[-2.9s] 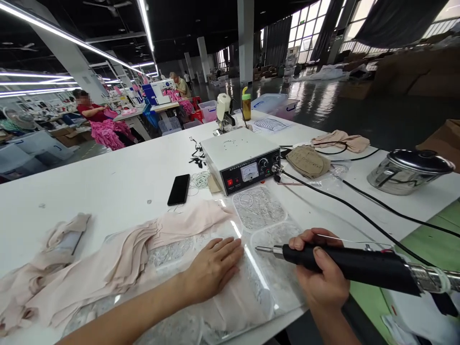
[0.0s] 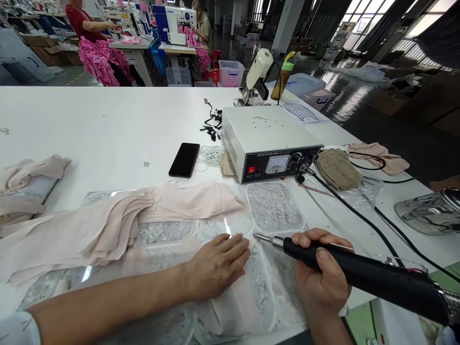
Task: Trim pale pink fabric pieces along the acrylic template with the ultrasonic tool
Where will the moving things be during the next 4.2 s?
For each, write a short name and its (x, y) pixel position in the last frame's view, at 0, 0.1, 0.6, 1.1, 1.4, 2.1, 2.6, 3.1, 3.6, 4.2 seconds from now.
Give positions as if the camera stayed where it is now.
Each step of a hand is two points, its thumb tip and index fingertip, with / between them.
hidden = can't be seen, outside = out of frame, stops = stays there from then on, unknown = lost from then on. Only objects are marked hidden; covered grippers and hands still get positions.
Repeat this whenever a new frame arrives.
black ultrasonic cutting tool: (363, 273) (369, 275) (370, 280) (374, 287) (358, 283) (355, 282) (367, 289) (372, 295) (378, 299) (396, 312)
pale pink fabric piece: (176, 259) (176, 260) (172, 261) (170, 263) (171, 264) (171, 262) (173, 262) (172, 262) (172, 262) (167, 275)
left hand: (245, 269)/(251, 253) (245, 268)/(251, 253) (241, 266)/(251, 254) (239, 272)/(247, 258) (240, 270)/(247, 258) (240, 272)/(247, 258) (239, 271)/(248, 260) (239, 271)/(249, 260) (238, 271)/(248, 259) (234, 308)/(249, 300)
right hand: (317, 248)/(324, 243) (325, 250)/(332, 244) (323, 254)/(329, 248) (326, 259)/(332, 253) (313, 258)/(319, 252) (312, 257)/(315, 251) (325, 265)/(328, 258) (326, 270)/(328, 263) (331, 272)/(333, 264) (335, 275)/(342, 266)

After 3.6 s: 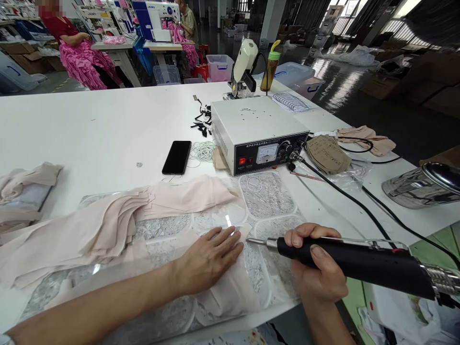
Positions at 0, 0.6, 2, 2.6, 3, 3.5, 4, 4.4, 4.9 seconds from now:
black ultrasonic cutting tool: (354, 265) (369, 274) (411, 323) outside outside outside outside outside (421, 342)
pale pink fabric piece: (170, 254) (165, 265) (144, 280) (161, 277) (168, 281) (179, 279) (184, 282) stops
left hand: (233, 257)/(242, 246) (230, 290)/(245, 282) (212, 264)/(222, 262) (235, 271)/(246, 265) (234, 276)/(246, 269) (247, 285)/(256, 271) (247, 285)/(259, 273) stops
right hand: (314, 246)/(315, 240) (318, 249)/(324, 240) (342, 279)/(348, 269) (383, 324)/(384, 308) (374, 328)/(372, 310) (378, 320)/(378, 307) (385, 336)/(384, 313) (383, 339)/(382, 316) (383, 324)/(382, 304)

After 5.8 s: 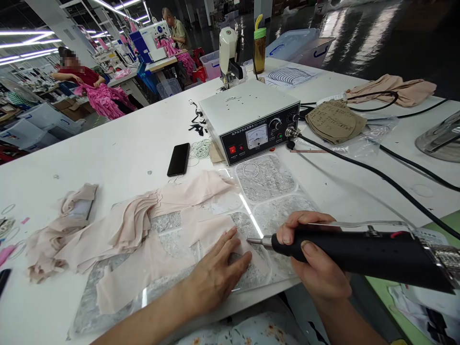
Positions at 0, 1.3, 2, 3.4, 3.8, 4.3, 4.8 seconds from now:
black ultrasonic cutting tool: (356, 253) (355, 247) (351, 243) (352, 241) (351, 240) (363, 254) (361, 257)
right hand: (306, 240)/(306, 224) (302, 235)/(300, 222) (304, 233)/(302, 221) (303, 232)/(302, 220) (301, 230)/(301, 217) (314, 244)/(314, 231) (310, 248)/(310, 240)

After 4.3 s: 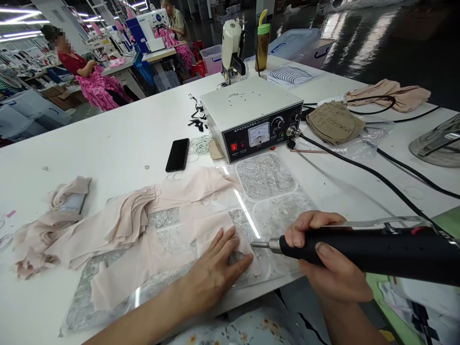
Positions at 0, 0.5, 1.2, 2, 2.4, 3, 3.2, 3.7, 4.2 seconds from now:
black ultrasonic cutting tool: (367, 251) (364, 254) (361, 248) (344, 241) (340, 241) (328, 235) (327, 234) (326, 234) (369, 300)
pale pink fabric piece: (180, 261) (179, 262) (179, 257) (178, 258) (177, 258) (178, 260) (177, 260) (177, 261) (162, 244)
left hand: (234, 267)/(252, 256) (233, 266)/(251, 256) (234, 264)/(251, 256) (232, 266)/(251, 256) (232, 267)/(251, 257) (232, 267)/(250, 258) (233, 267)/(251, 258) (236, 268)/(250, 258) (223, 226)/(229, 223)
right hand: (318, 241)/(317, 229) (313, 245)/(314, 237) (302, 235)/(301, 229) (293, 230)/(293, 225) (288, 231)/(291, 228) (280, 227)/(283, 223) (280, 225)/(282, 222) (281, 223)/(284, 216) (313, 278)/(307, 263)

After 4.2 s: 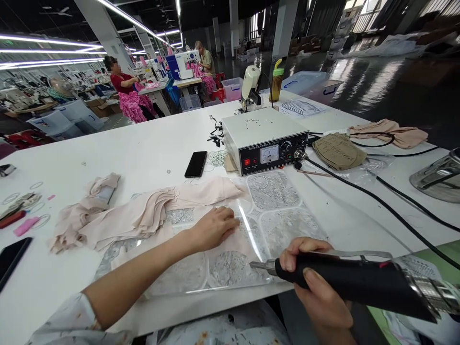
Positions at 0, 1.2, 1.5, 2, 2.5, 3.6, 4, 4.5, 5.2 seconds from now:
black ultrasonic cutting tool: (352, 282) (427, 318) (424, 328) (416, 324) (416, 328) (407, 319) (409, 321) (405, 316) (410, 314)
pale pink fabric piece: (180, 235) (198, 235) (202, 250) (203, 253) stops
left hand: (233, 227)/(238, 226) (250, 243)/(258, 239) (261, 242)/(259, 246) (261, 241)/(260, 245) (261, 244)/(261, 248) (264, 247)/(269, 254) (262, 248)/(267, 253) (263, 248)/(263, 251) (262, 248)/(263, 253)
right hand: (310, 265)/(306, 254) (371, 285)/(372, 267) (368, 291)/(368, 272) (365, 293)/(365, 272) (368, 297)/(369, 275) (357, 286)/(362, 267) (360, 291)/(363, 267) (357, 286)/(362, 265) (361, 289)/(367, 267)

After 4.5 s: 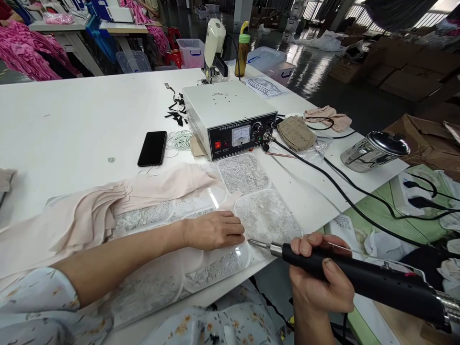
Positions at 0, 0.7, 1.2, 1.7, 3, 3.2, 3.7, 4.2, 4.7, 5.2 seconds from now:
black ultrasonic cutting tool: (361, 279) (365, 277) (365, 278) (363, 276) (365, 277) (359, 273) (363, 275) (375, 287) (377, 299) (383, 302)
pale pink fabric piece: (178, 259) (178, 261) (178, 262) (178, 261) (178, 261) (177, 262) (176, 262) (181, 258) (174, 237) (172, 233)
right hand: (324, 260)/(328, 241) (328, 262)/(332, 242) (324, 260)/(327, 242) (324, 260)/(329, 242) (321, 257)/(323, 245) (320, 258)/(322, 245) (321, 259)/(322, 247) (322, 258)/(325, 249) (326, 270)/(330, 259) (336, 276)/(335, 263)

